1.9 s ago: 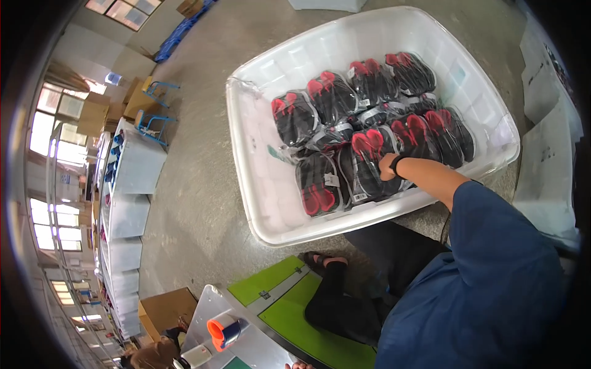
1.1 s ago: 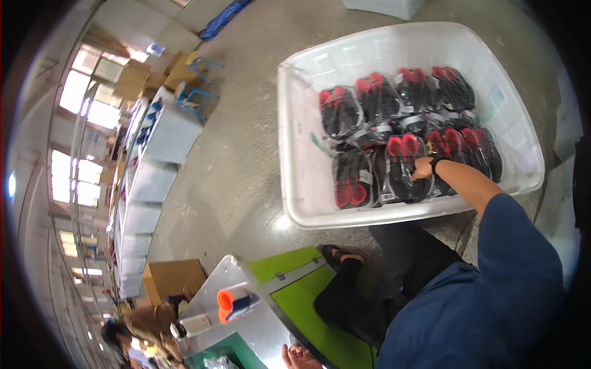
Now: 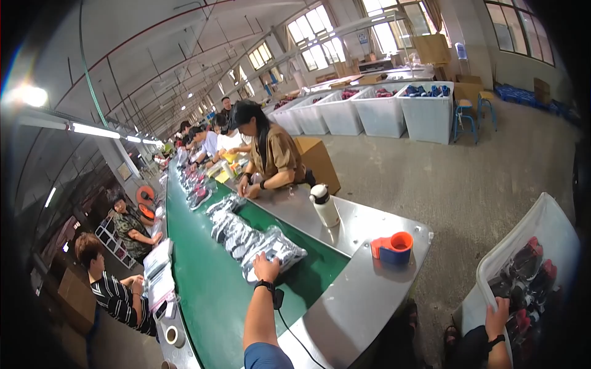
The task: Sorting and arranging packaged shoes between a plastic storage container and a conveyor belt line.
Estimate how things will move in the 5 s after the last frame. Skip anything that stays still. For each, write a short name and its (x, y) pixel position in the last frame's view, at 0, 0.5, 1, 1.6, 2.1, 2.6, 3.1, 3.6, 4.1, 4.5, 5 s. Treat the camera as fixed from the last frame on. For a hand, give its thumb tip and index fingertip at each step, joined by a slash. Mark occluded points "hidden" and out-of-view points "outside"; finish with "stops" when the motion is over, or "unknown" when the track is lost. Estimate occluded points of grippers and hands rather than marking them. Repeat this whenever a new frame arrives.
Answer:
bagged black and red shoes: (275, 256) (280, 269) (283, 301) (272, 292) (330, 310) outside (452, 356) (500, 346) (538, 286) (504, 294) (504, 294)
left hand: (277, 258)/(262, 252) (295, 279)/(278, 272) (266, 310)/(282, 302) (263, 303)/(266, 297) (306, 318)/(317, 310) (416, 355)/(433, 330) (410, 315)/(418, 313) (360, 311)/(372, 306) (342, 306)/(354, 300) (346, 310)/(354, 302) (346, 310)/(355, 305)
right hand: (491, 309)/(498, 301) (491, 309)/(498, 299) (489, 309)/(496, 298) (486, 307)/(495, 295) (488, 308)/(495, 298) (472, 329)/(464, 324) (514, 321)/(506, 318) unknown

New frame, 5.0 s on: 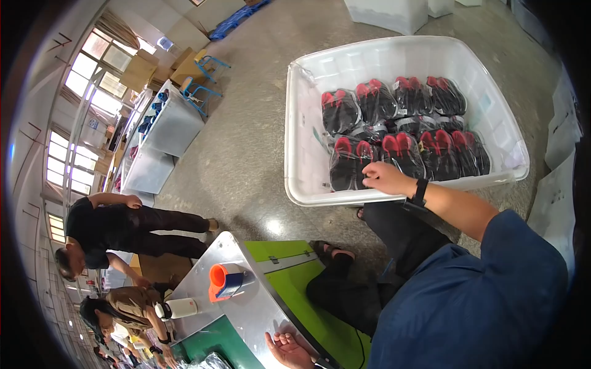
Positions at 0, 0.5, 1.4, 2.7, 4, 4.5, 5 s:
bagged black and red shoes: outside outside outside outside (243, 319) stops
left hand: (271, 342)/(271, 329) (273, 337)/(272, 328) (245, 360)/outside outside/(238, 366) outside (218, 343)/(204, 340) outside
right hand: (365, 183)/(365, 173) (362, 202)/(348, 182) (364, 191)/(352, 174) (363, 195)/(349, 177) (352, 208)/(345, 190) (353, 208)/(347, 190) (360, 203)/(349, 184)

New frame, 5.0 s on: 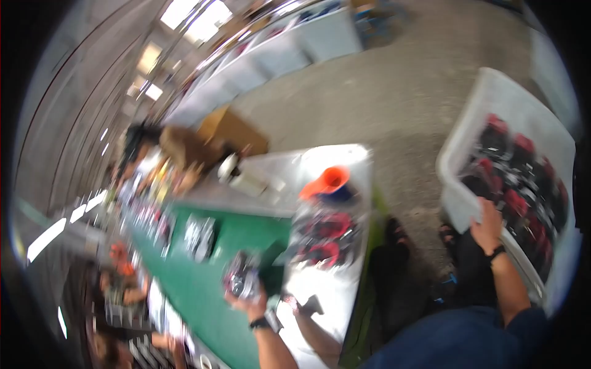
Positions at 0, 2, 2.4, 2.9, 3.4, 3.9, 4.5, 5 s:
bagged black and red shoes with green tag: (243, 276) (396, 305) (405, 301) (401, 306) (377, 302) (397, 299) (369, 304) (336, 302)
left hand: (226, 291)/(231, 274) (384, 316)/(394, 295) (398, 312)/(405, 289) (392, 316)/(399, 293) (430, 268)/(445, 265) (357, 311)/(374, 303) (337, 307)/(360, 293) (287, 319)/(281, 313)
right hand: (476, 219)/(482, 198) (420, 285)/(406, 248) (442, 266)/(425, 235) (435, 267)/(418, 241) (398, 275)/(390, 258) (410, 270)/(400, 258) (380, 269)/(366, 258) (366, 284)/(350, 256)

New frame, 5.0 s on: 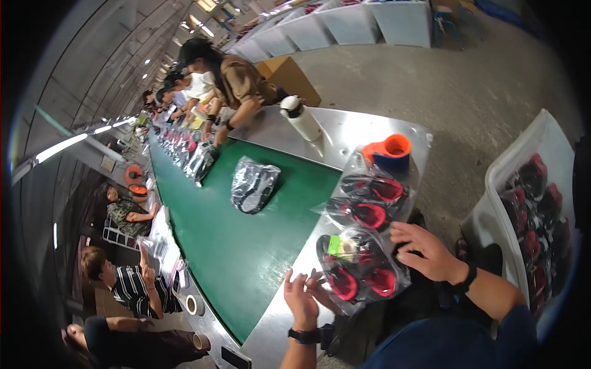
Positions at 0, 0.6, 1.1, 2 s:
bagged black and red shoes: (254, 185) (252, 186) (275, 227) (288, 267)
left hand: (301, 275)/(294, 267) (273, 200)/(253, 194) (247, 239)/(267, 223) (261, 292)/(271, 271)
right hand: (403, 259)/(396, 225) (466, 244)/(465, 232) (447, 241)/(445, 226) (403, 267)/(402, 244)

